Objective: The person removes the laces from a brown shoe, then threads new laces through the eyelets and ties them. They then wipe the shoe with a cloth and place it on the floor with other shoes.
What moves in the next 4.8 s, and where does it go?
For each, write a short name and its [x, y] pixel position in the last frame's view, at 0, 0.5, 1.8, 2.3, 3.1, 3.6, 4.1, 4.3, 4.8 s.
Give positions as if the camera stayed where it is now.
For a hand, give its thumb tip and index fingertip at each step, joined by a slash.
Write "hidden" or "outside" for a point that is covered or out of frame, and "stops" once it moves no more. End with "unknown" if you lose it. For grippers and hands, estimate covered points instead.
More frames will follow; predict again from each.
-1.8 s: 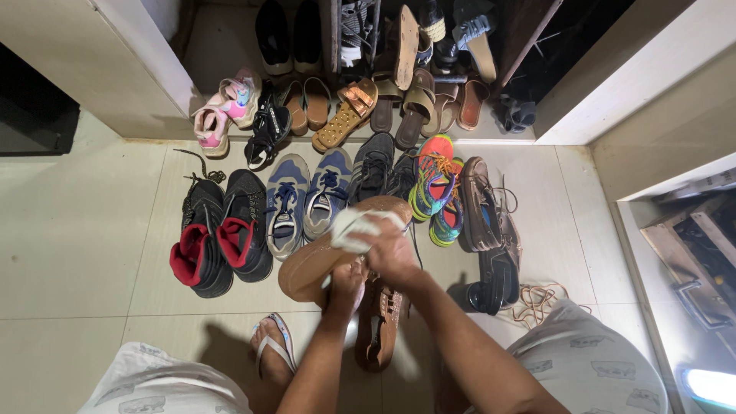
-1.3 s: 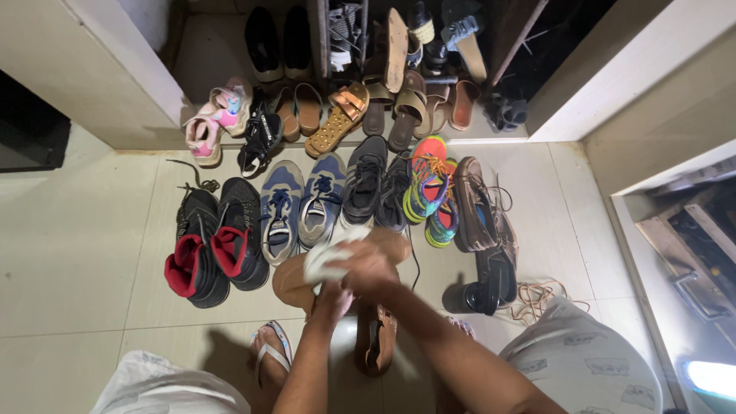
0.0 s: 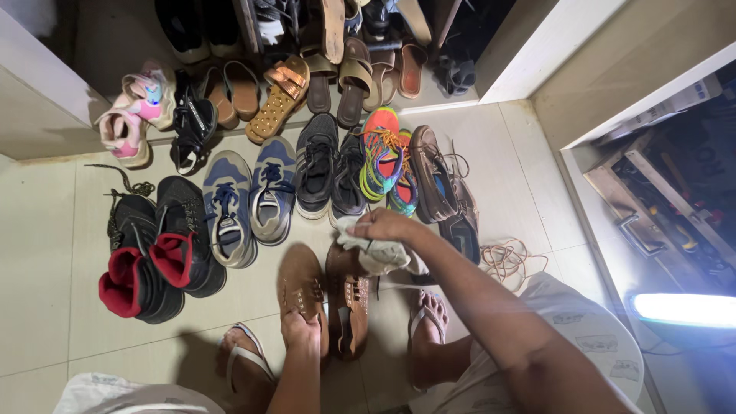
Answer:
tan leather shoe: [302, 293] [294, 285] [310, 288] [307, 289] [307, 292] [370, 189] [511, 201] [506, 211] [530, 179]
tan leather shoe: [348, 299] [348, 299] [356, 289] [352, 296] [352, 292] [420, 200] [556, 207] [546, 219] [565, 182]
whitish cloth: [375, 248] [387, 327] [401, 333] [413, 336] [393, 318] [543, 187] [679, 211] [652, 224] [576, 286]
left hand: [288, 301]/[287, 289] [301, 297]/[297, 294] [327, 320]/[321, 318] [325, 333]/[326, 329] [323, 329]/[320, 321] [412, 209]/[401, 185] [538, 198]/[536, 179] [528, 213]/[533, 205] [513, 236]/[526, 218]
right hand: [349, 234]/[358, 235] [350, 304]/[354, 294] [347, 351]/[349, 338] [363, 358]/[366, 340] [343, 345]/[342, 337] [442, 222]/[430, 204] [578, 212]/[582, 206] [567, 223]/[563, 217] [522, 264]/[528, 248]

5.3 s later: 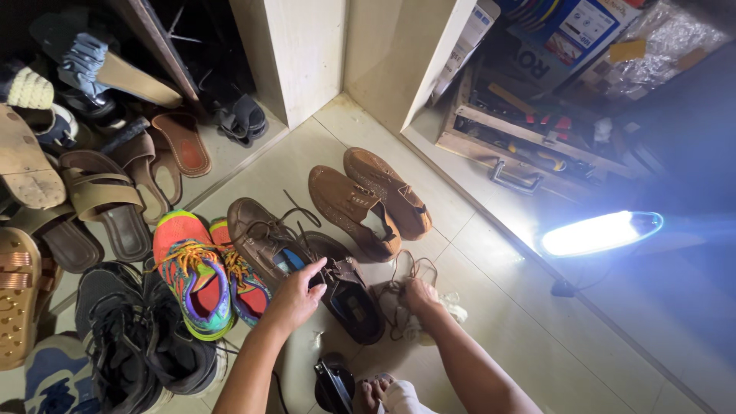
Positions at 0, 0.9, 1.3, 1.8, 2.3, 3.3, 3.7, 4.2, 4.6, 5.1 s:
whitish cloth: [437, 316] [520, 204] [479, 230] [436, 263] [438, 304] [428, 335] stops
bundle of tan laces: [408, 287] [529, 137] [477, 184] [429, 230] [422, 245] stops
dark brown boat shoe: [269, 243] [269, 243] [269, 243] [269, 243] [274, 244] [274, 250] [270, 296] [259, 332] [236, 373] outside
dark brown boat shoe: [346, 290] [346, 290] [346, 290] [346, 290] [346, 290] [333, 277] [350, 290] [306, 304] [306, 304] [317, 318]
black bottle: [335, 385] [335, 385] [335, 385] [335, 385] [335, 385] [335, 385] [335, 385] [335, 385] [312, 383] [315, 399]
left hand: [325, 285]/[324, 259] [306, 311]/[306, 284] [301, 315]/[300, 288] [307, 316]/[306, 291] [301, 302]/[301, 281] [310, 309]/[305, 294] [271, 357]/[276, 350] [290, 345]/[274, 330] [279, 345]/[281, 343] [263, 400]/[259, 409]
right hand: [400, 295]/[400, 289] [544, 155]/[559, 158] [492, 192]/[498, 189] [435, 235]/[439, 235] [425, 281]/[427, 271] [383, 336]/[371, 315] [397, 344]/[393, 335] [317, 326]/[333, 306] [310, 396]/[310, 359] [334, 315]/[346, 315]

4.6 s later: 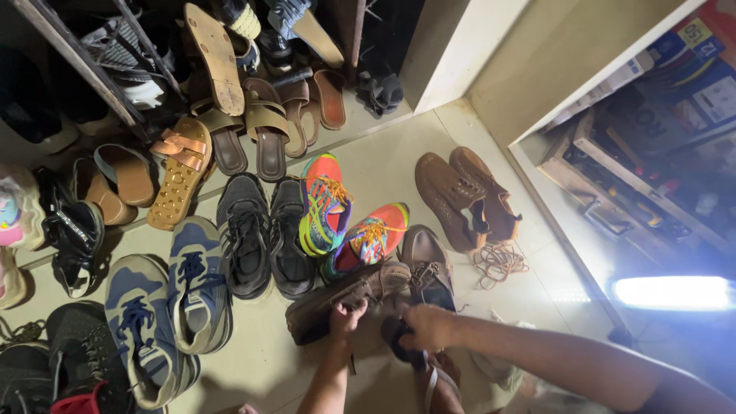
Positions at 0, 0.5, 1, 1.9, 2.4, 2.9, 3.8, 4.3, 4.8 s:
dark brown boat shoe: [345, 301] [338, 349] [324, 352] stops
dark brown boat shoe: [427, 267] [426, 280] [420, 268] [336, 238] [196, 251] [232, 263] [251, 263] [194, 269] [223, 251]
neon multicolour sneaker: [324, 205] [324, 205] [322, 198] [261, 245] [131, 311] [154, 312] stops
neon multicolour sneaker: [368, 241] [368, 241] [368, 241] [307, 257] [184, 313] [215, 303] [225, 282] [143, 275] [188, 258]
black sneaker with white stripes: [291, 237] [291, 237] [291, 237] [291, 237] [291, 237] [291, 237] [291, 237] [291, 237] [302, 252]
black bottle: [401, 335] [420, 348] stops
left hand: [365, 296]/[364, 295] [331, 339]/[325, 346] [326, 240]/[331, 218] [277, 309]/[260, 292] [164, 356]/[130, 330] [244, 342]/[241, 336] [249, 303]/[207, 290] [188, 268]/[151, 254] [239, 265]/[225, 248]
right hand: [405, 343]/[405, 313] [425, 286]/[432, 290] [406, 289]/[410, 281] [322, 272]/[318, 263] [212, 301]/[197, 275] [268, 230]/[256, 223] [269, 295]/[275, 263] [224, 312]/[224, 284] [301, 302]/[316, 256]

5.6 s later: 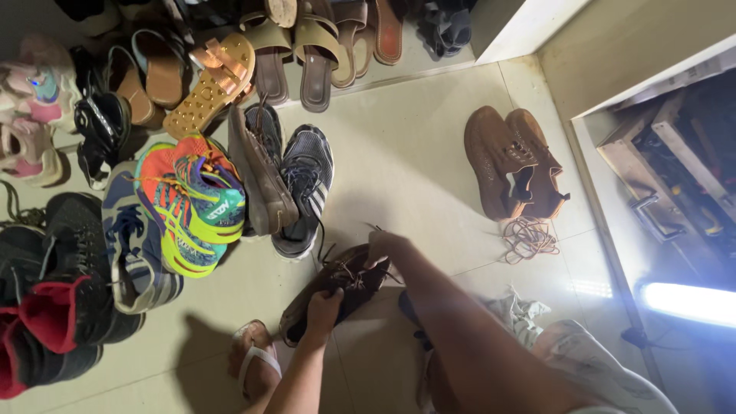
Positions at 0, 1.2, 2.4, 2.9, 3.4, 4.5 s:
dark brown boat shoe: [336, 292] [340, 211] [331, 195] [365, 218] [374, 213] [374, 210]
left hand: [342, 287]/[332, 291] [345, 174]/[364, 175] [375, 206]/[354, 194] [386, 237]/[369, 212] [391, 232]/[395, 212] [381, 195]/[397, 197]
right hand: [368, 269]/[372, 251] [464, 236]/[463, 237] [466, 192]/[469, 198] [485, 161]/[511, 123] [409, 225]/[415, 220] [420, 213]/[417, 229]

